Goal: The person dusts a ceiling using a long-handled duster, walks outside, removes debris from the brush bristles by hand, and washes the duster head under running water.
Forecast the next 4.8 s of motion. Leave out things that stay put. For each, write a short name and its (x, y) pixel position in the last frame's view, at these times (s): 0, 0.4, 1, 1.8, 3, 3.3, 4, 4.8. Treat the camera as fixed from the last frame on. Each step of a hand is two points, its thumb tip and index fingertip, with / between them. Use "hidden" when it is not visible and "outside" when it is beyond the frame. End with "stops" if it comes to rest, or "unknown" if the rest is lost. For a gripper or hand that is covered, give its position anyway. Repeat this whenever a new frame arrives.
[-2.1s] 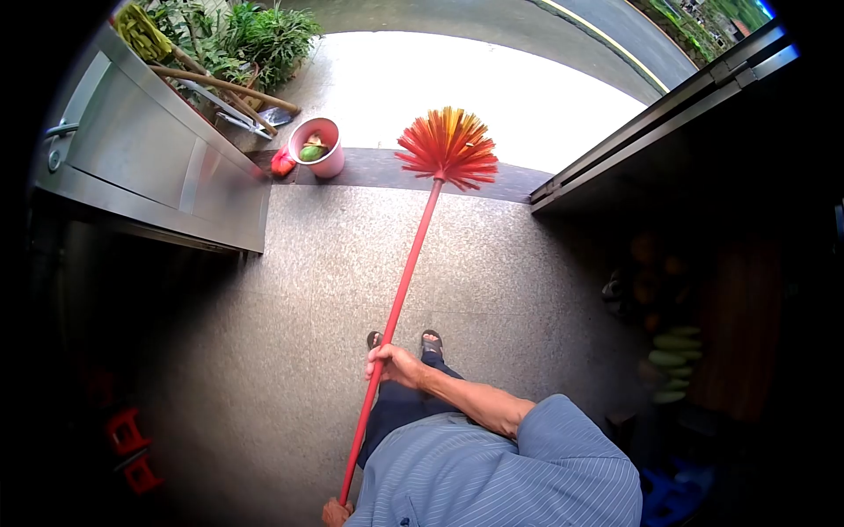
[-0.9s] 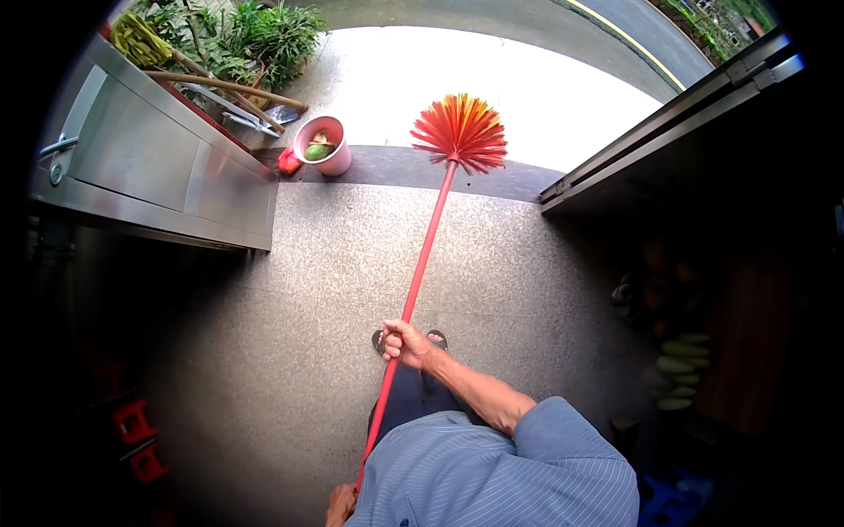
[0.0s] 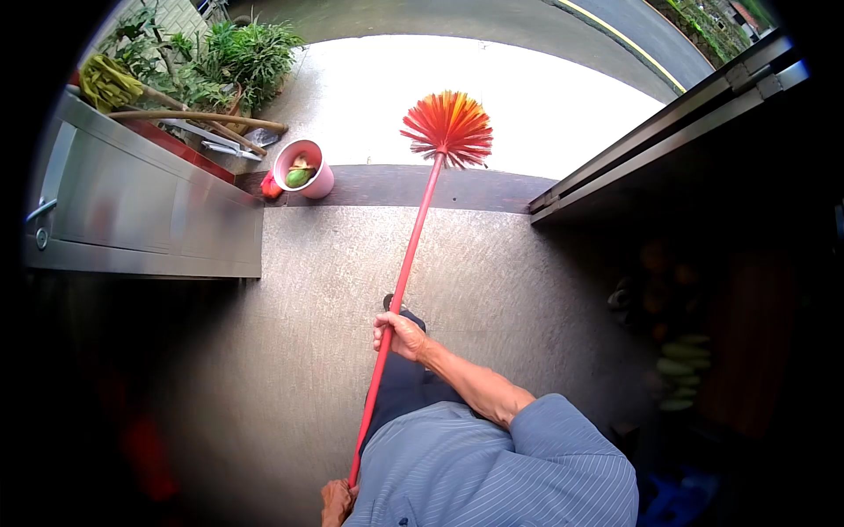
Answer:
red long-handled duster: (405, 274) (409, 211) (418, 155) (414, 127) (408, 129) (409, 118) (409, 130) (414, 99)
left hand: (357, 487)/(349, 487) (340, 439)/(335, 440) (351, 383)/(346, 387) (369, 365)/(369, 370) (375, 358)/(376, 367) (376, 311)/(373, 321) (374, 285)/(369, 292) (395, 233)/(389, 245)
right hand: (379, 316)/(377, 325) (381, 248)/(374, 256) (397, 180)/(390, 188) (403, 144)/(396, 152) (392, 140)/(391, 153) (398, 140)/(398, 150) (397, 144)/(398, 158) (400, 128)/(401, 141)

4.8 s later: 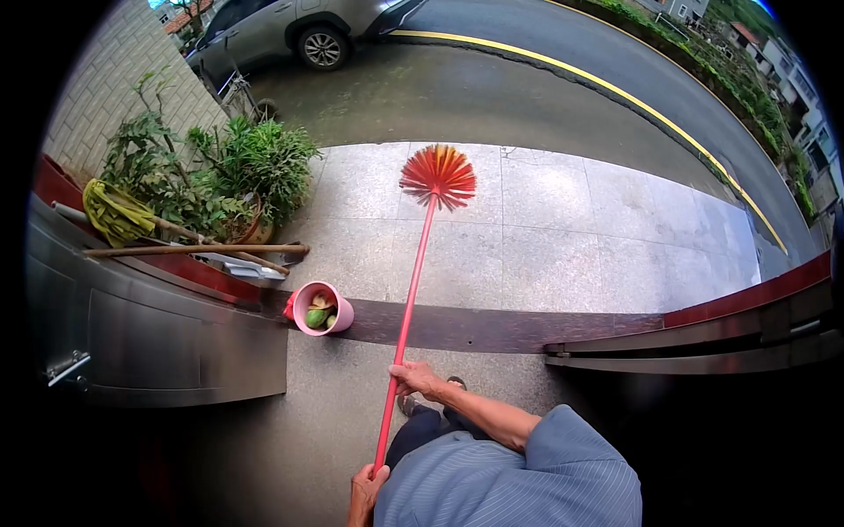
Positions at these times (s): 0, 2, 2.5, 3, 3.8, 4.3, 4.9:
red long-handled duster: (406, 323) hidden hidden (369, 102) (318, 165) (316, 140) (302, 141)

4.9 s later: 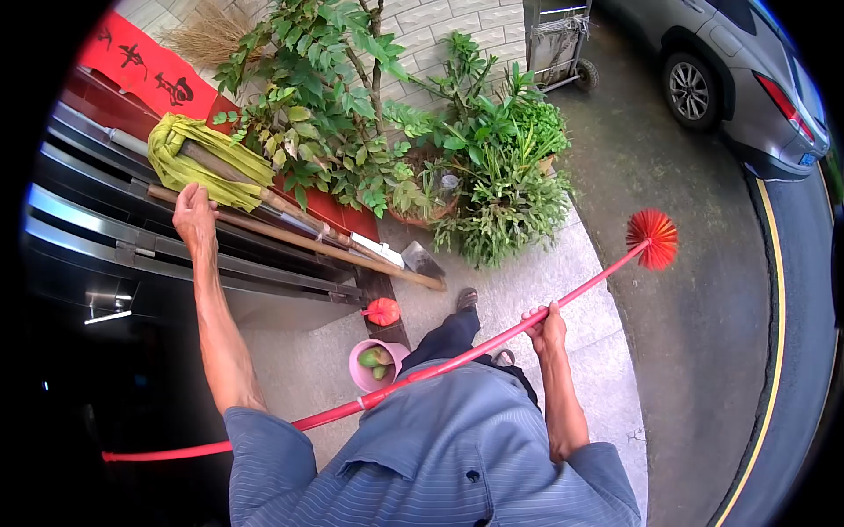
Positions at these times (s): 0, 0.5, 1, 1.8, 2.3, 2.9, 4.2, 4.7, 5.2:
red long-handled duster: (481, 349) (454, 296) (446, 270) (477, 190) (476, 181) (476, 184) (536, 114) (547, 128) hidden
left hand: (202, 186)/(197, 182) (202, 91)/(197, 92) (206, 65)/(201, 66) (213, 40)/(213, 38) (216, 42)/(215, 44) (216, 42)/(216, 43) outside outside unknown
right hand: (555, 301)/(540, 308) (531, 233)/(516, 239) (521, 195)/(508, 202) (504, 153)/(495, 159) (504, 146)/(496, 150) (505, 149)/(496, 154) (502, 134)/(495, 141) (508, 156)/(498, 165) unknown

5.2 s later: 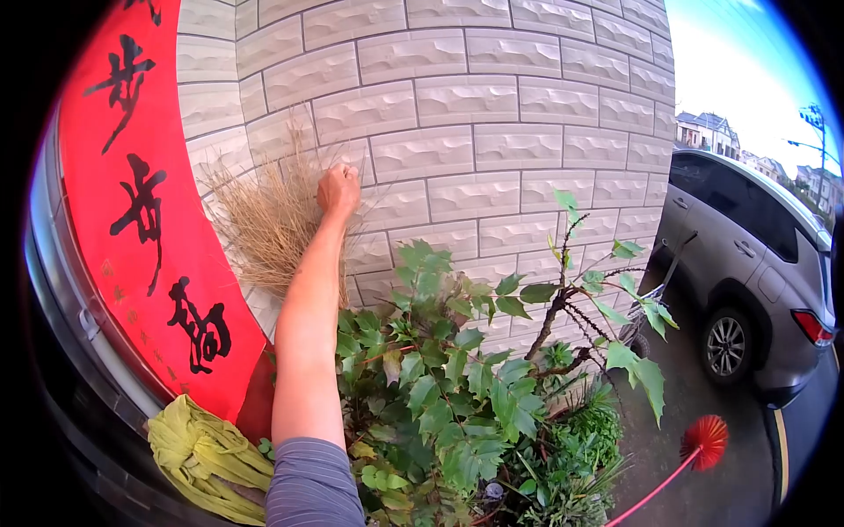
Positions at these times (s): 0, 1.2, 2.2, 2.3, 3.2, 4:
red long-handled duster: hidden (630, 522) (626, 520) (627, 519) (628, 525) outside

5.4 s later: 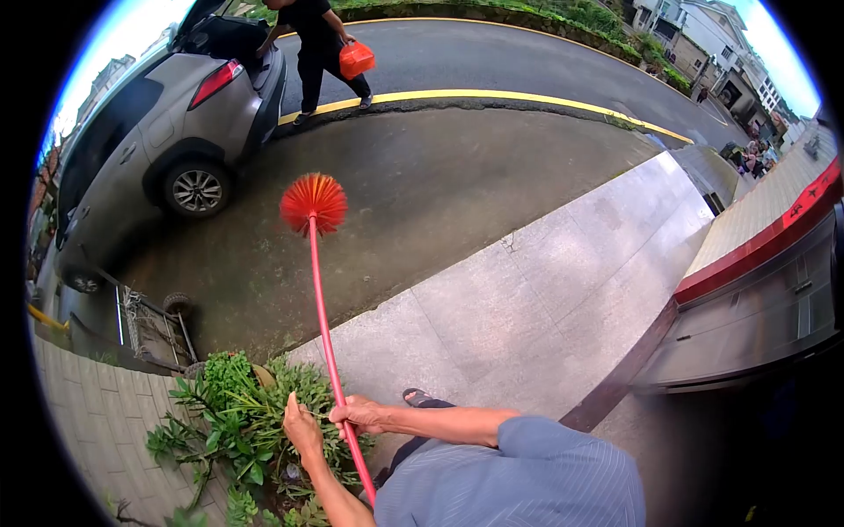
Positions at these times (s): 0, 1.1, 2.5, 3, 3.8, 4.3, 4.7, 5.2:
red long-handled duster: (327, 345) (443, 264) (609, 165) (654, 165) (692, 162) (711, 160) (716, 162) (723, 159)
thin dry twig: hidden hidden hidden (648, 158) (693, 169) (709, 164) (715, 167) (724, 164)
left hand: (299, 409)/(288, 394) (433, 286)/(448, 295) (601, 155)/(601, 170) (653, 162)/(649, 167) (692, 167)/(691, 171) (712, 165)/(711, 168) (716, 166)/(716, 167) (723, 162)/(722, 161)
right hand: (329, 418)/(334, 421) (444, 350)/(444, 356) (608, 182)/(605, 189) (655, 171)/(649, 174) (696, 167)/(693, 176) (710, 164)/(710, 167) (715, 167)/(715, 168) (726, 164)/(725, 165)

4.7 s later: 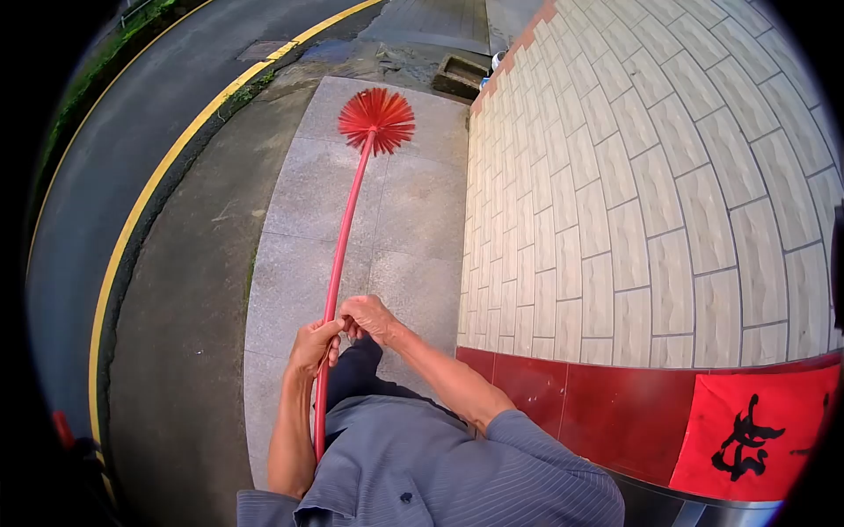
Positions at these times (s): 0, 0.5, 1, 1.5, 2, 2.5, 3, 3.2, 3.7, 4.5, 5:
red long-handled duster: (336, 274) (382, 143) (396, 52) (414, 31) (425, 51) (435, 47) (443, 11) (447, 10) (437, 8) outside outside
thin dry twig: (343, 324) (390, 172) (418, 86) hidden hidden hidden hidden hidden hidden outside outside
left hand: (340, 323)/(341, 333) (381, 176)/(375, 182) (398, 77)/(394, 79) (416, 44)/(417, 48) (433, 36)/(434, 39) (438, 28)/(436, 31) (447, 21)/(447, 21) (448, 20)/(448, 21) (437, 17)/(437, 18) outside outside
right hand: (342, 310)/(345, 319) (401, 158)/(401, 162) (423, 86)/(421, 93) (420, 51)/(417, 60) (433, 31)/(430, 36) (438, 21)/(437, 28) (446, 16)/(442, 21) (449, 11)/(445, 15) (437, 10)/(433, 14) outside outside

